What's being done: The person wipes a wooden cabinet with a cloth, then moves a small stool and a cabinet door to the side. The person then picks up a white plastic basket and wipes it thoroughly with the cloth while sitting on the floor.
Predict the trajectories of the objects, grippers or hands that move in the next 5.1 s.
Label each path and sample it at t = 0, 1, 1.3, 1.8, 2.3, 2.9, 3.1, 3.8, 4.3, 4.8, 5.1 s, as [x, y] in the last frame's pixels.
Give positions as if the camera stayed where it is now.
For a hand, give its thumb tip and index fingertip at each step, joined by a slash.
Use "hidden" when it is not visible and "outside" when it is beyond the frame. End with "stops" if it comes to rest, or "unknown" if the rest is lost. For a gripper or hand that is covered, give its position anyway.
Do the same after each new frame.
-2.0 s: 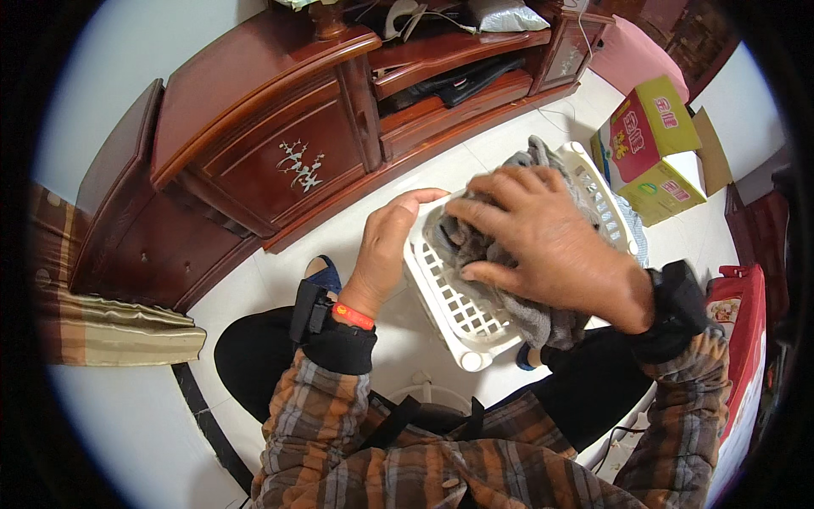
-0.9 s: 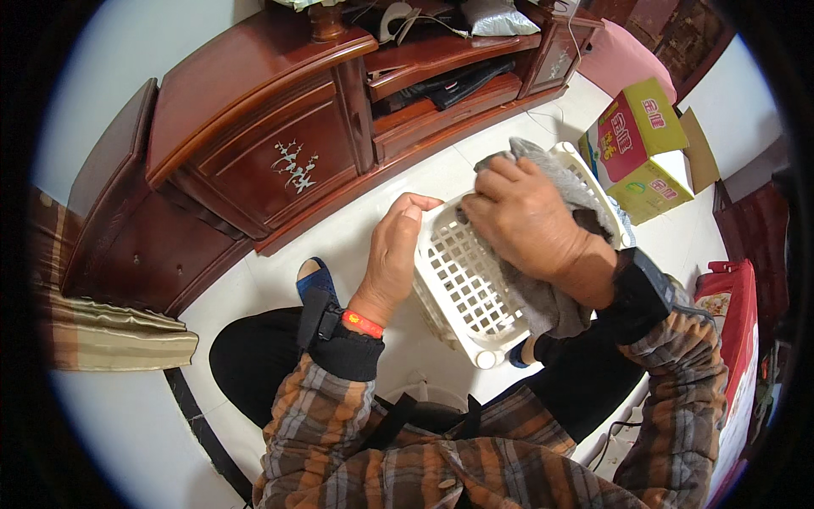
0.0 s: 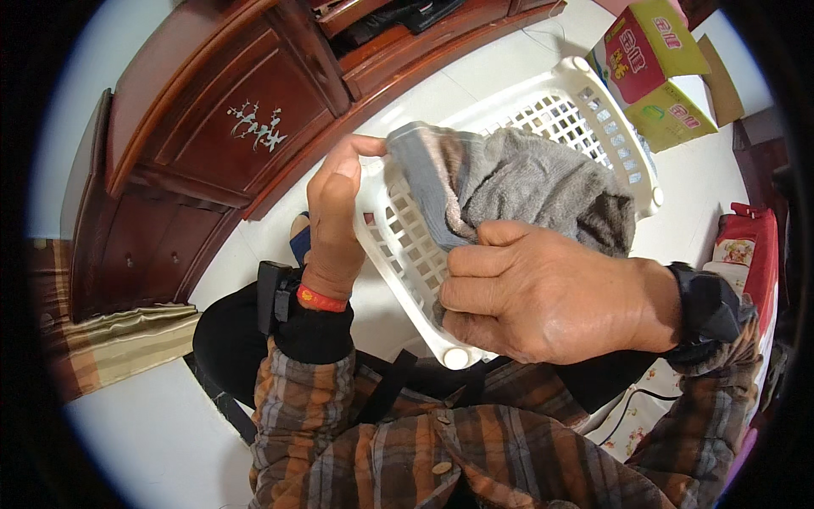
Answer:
white plastic tiered basket rack: [496, 204] [496, 213] [500, 208] [471, 163] [443, 130] [457, 136] [449, 146] [461, 129] [459, 127] [458, 133] [443, 136]
gray wiping cloth: [521, 197] [557, 167] [543, 191] [597, 71] [534, 132] [552, 160] [514, 110] [484, 240] [500, 233] [589, 157] [549, 106]
left hand: [347, 166]/[390, 156] [347, 157]/[401, 152] [344, 153]/[393, 149] [323, 148]/[367, 135] [310, 167]/[338, 133] [317, 164]/[351, 129] [307, 166]/[348, 128] [314, 156]/[354, 121] [316, 158]/[352, 123] [311, 164]/[351, 127] [302, 170]/[340, 131]
right hand: [484, 335]/[467, 321] [554, 289]/[546, 277] [473, 320]/[467, 313] [608, 129]/[600, 112] [473, 100]/[477, 93] [518, 51]/[524, 45] [504, 84]/[514, 84] [446, 289]/[460, 257] [494, 210]/[509, 198] [635, 116]/[631, 106] [554, 65]/[557, 64]

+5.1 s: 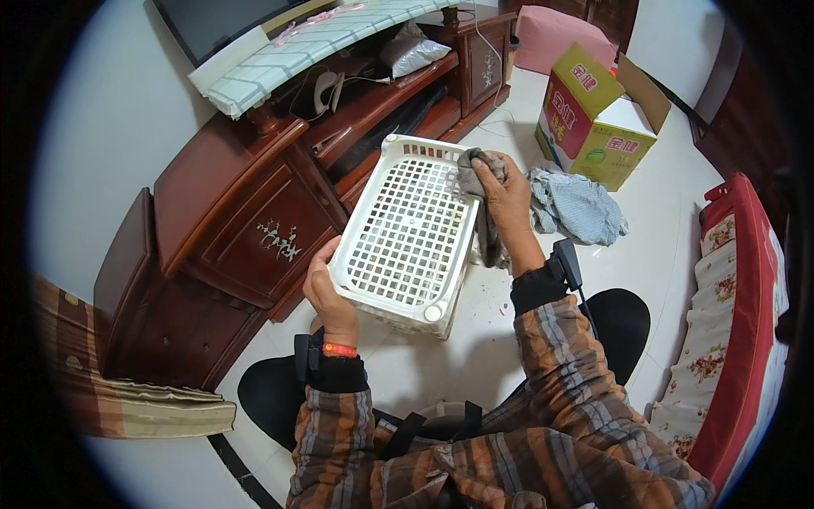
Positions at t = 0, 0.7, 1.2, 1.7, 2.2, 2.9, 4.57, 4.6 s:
white plastic tiered basket rack: [407, 233] [405, 229] [412, 228] [413, 228] [415, 224] [413, 232] [425, 222] [425, 223]
gray wiping cloth: [481, 191] [486, 223] [462, 248] [466, 299] [479, 268] [487, 263] [467, 290] [462, 297]
left hand: [318, 264]/[340, 239] [312, 264]/[332, 238] [318, 262]/[339, 236] [322, 260]/[343, 235] [320, 256]/[342, 231] [329, 255]/[353, 234] [359, 276]/[340, 259] [373, 282]/[340, 270]
right hand: [475, 160]/[481, 157] [436, 231]/[460, 195] [451, 250]/[456, 221] [444, 285]/[445, 264] [436, 280]/[437, 261] [420, 294]/[416, 257] [441, 238]/[437, 219] [438, 244]/[435, 222]

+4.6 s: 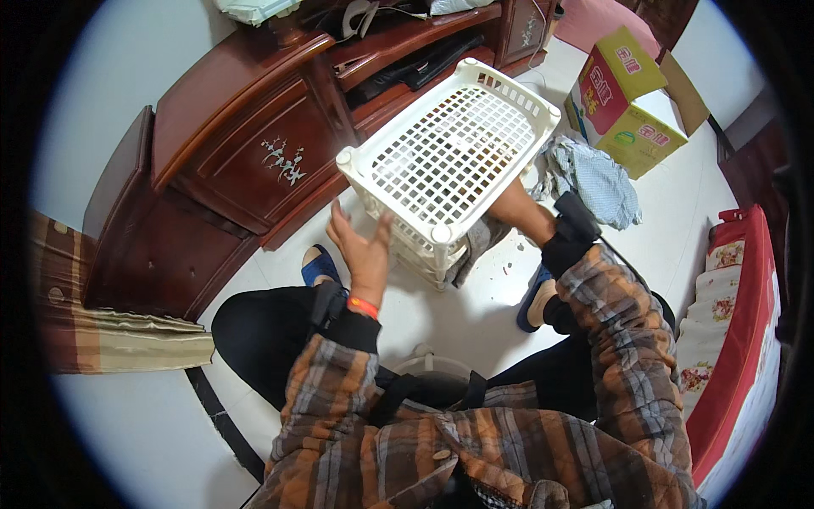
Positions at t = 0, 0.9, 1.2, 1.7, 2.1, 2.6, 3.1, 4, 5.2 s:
white plastic tiered basket rack: [448, 159] [425, 153] [423, 157] [419, 155] [414, 154] [417, 151] [425, 149] [424, 160] [423, 161]
gray wiping cloth: [474, 244] [449, 256] [501, 220] [479, 221] [460, 241] [466, 234] [435, 271] [463, 228] [500, 189]
left hand: [383, 213]/[347, 197] [394, 218]/[410, 219] [393, 217]/[403, 217] [389, 216]/[402, 213] [388, 216]/[403, 215] [384, 218]/[396, 214] [375, 213]/[394, 212] [412, 234]/[424, 232] [394, 230]/[410, 226]
right hand: [459, 184]/[458, 160] [432, 198]/[443, 181] [460, 175]/[470, 168] [443, 176]/[453, 165] [447, 155]/[451, 149] [453, 159]/[453, 154] [398, 218]/[410, 209] [469, 136]/[471, 122] [444, 160]/[447, 150]

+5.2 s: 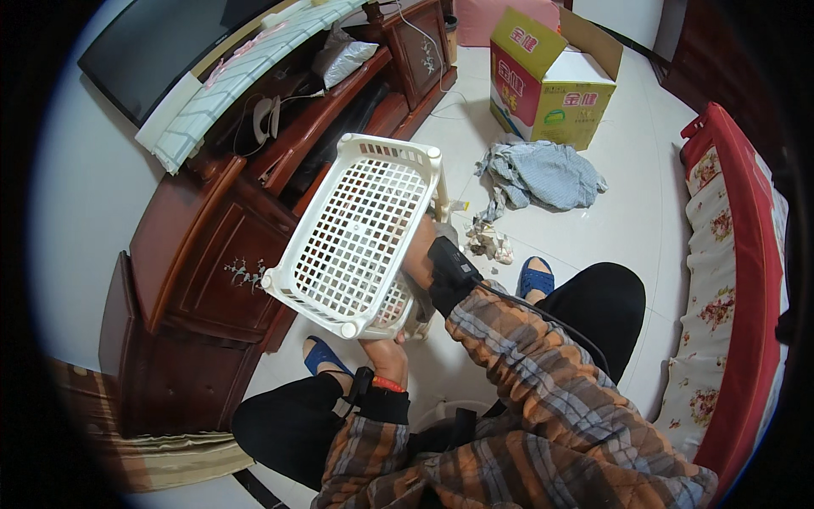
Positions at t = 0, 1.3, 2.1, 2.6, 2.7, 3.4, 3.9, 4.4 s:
white plastic tiered basket rack: [362, 237] [373, 217] [363, 210] [347, 208] [349, 206] [363, 210] [361, 210] [322, 222]
gray wiping cloth: [439, 235] [411, 320] [407, 299] [411, 282] [407, 277] [418, 297] [424, 292] [420, 273]
left hand: [360, 309]/[374, 299] [358, 293]/[376, 284] [349, 289]/[368, 270] [365, 279]/[381, 268] [369, 279]/[388, 267] [368, 289]/[379, 278] [374, 286]/[382, 274] [373, 280]/[375, 271]
right hand: [376, 232]/[377, 220] [365, 299]/[346, 285] [414, 336]/[411, 318] [398, 293]/[405, 265] [393, 293]/[402, 261] [404, 294]/[396, 265] [395, 280]/[391, 252] [414, 266]/[414, 242]

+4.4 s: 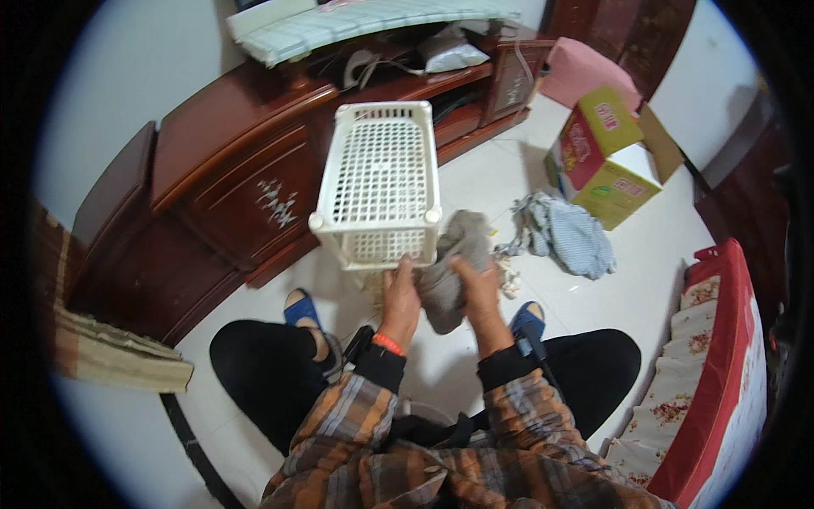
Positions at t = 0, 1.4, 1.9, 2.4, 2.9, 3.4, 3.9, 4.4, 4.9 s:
white plastic tiered basket rack: [379, 185] [396, 188] [378, 193] [359, 200] [364, 199] [353, 198] [356, 194] [358, 192] [366, 191]
gray wiping cloth: [452, 270] [446, 291] [446, 258] [450, 234] [451, 236] [417, 270] [417, 253] [414, 255] [430, 242]
left hand: [402, 258]/[406, 251] [366, 264]/[359, 257] [385, 277]/[378, 267] [406, 280]/[397, 273] [408, 282]/[402, 269] [395, 285]/[392, 272] [394, 285]/[391, 274] [400, 282]/[394, 269] [406, 283]/[396, 269]
right hand: [452, 261]/[456, 241] [455, 266]/[452, 239] [453, 233]/[460, 214] [439, 225]/[454, 206] [443, 228]/[455, 213] [407, 284]/[410, 252] [403, 286]/[405, 252] [405, 285]/[405, 251] [425, 261]/[434, 221]

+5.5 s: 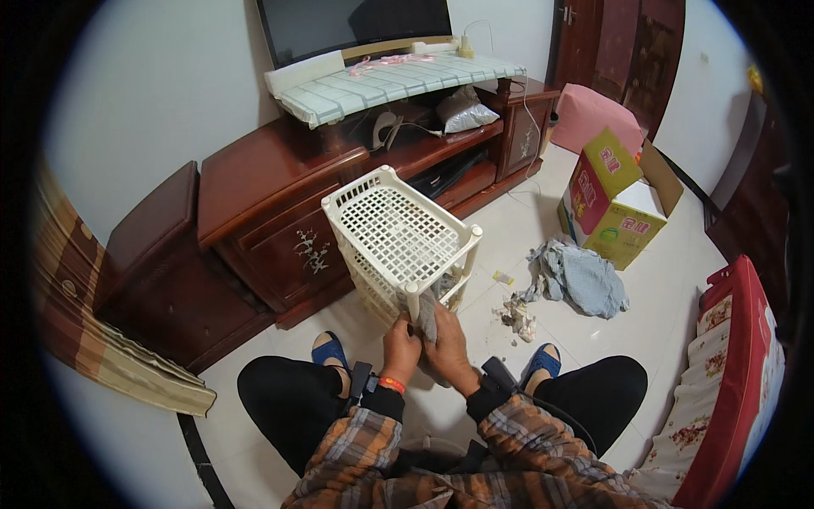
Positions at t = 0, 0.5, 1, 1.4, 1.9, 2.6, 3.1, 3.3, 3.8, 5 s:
white plastic tiered basket rack: [398, 242] [401, 245] [406, 240] [408, 239] [399, 247] [448, 262] [455, 264] [454, 263] [446, 256] [464, 261]
gray wiping cloth: [430, 316] [459, 290] [426, 314] [445, 379] [473, 322] [487, 297] [485, 306] [483, 310] [481, 319] [472, 287]
left hand: [418, 328]/[414, 316] [425, 325]/[416, 314] [412, 327]/[412, 312] [413, 322]/[404, 307] [375, 306]/[368, 289] [388, 290]/[389, 280] [393, 290]/[392, 282] [393, 288]/[392, 279] [384, 281]/[390, 278] [426, 285]/[422, 277]
right hand: [428, 335]/[432, 300] [457, 305]/[461, 268] [423, 342]/[430, 306] [459, 352]/[460, 340] [496, 286]/[482, 291] [430, 309]/[428, 293] [425, 315]/[422, 295] [445, 330]/[439, 309] [450, 280]/[447, 263] [452, 273]/[442, 256]

